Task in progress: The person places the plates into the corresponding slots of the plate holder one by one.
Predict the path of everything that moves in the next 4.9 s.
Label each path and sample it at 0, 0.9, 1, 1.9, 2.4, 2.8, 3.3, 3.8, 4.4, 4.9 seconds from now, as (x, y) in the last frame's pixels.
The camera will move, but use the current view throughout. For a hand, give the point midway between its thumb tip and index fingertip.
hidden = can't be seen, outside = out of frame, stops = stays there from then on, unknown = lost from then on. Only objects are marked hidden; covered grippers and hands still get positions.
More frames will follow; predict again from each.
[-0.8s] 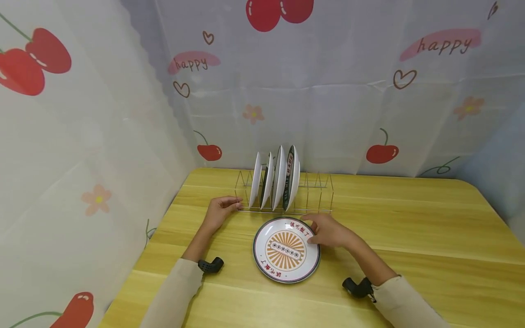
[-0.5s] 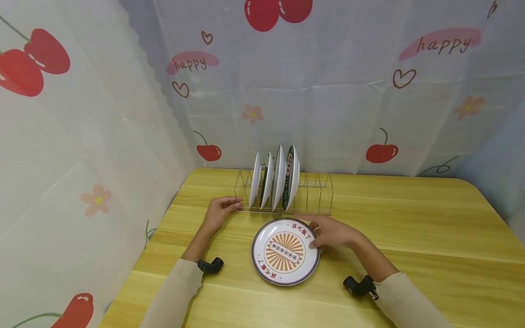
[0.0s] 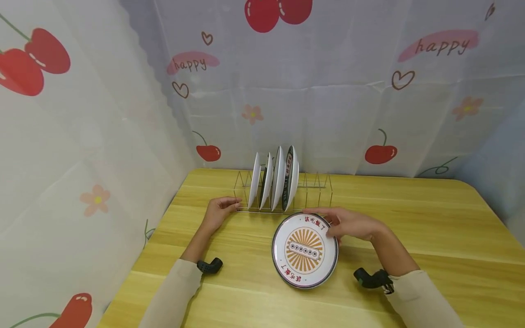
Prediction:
white plate with orange sunburst pattern: (304, 251) (321, 228) (324, 219) (322, 173) (308, 177) (304, 182) (303, 182) (303, 182) (303, 182) (315, 180)
left hand: (242, 203) (241, 203) (242, 202) (242, 203) (242, 202) (243, 202) (242, 202) (242, 202) (242, 202) (252, 218)
right hand: (316, 224) (331, 200) (338, 193) (334, 151) (314, 157) (309, 161) (306, 161) (335, 167) (331, 195) (339, 185)

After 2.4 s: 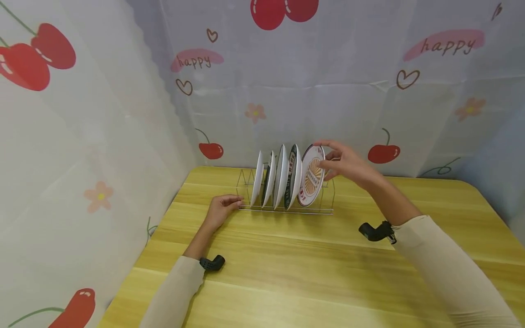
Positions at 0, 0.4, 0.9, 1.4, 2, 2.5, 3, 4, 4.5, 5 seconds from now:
white plate with orange sunburst pattern: (312, 176) (307, 180) (306, 180) (306, 180) (306, 180) (318, 178) (323, 177) (330, 171) stops
wire plate rack with plates: (285, 190) (285, 190) (285, 190) (285, 190) (286, 191) (291, 194) (296, 196) (297, 203) stops
left hand: (245, 201) (245, 201) (245, 200) (245, 201) (244, 200) (255, 217) (241, 200) (254, 212) (253, 172) unknown
right hand: (317, 155) (313, 159) (309, 160) (338, 165) (334, 194) (342, 184) (351, 174) (335, 185) (353, 173) unknown

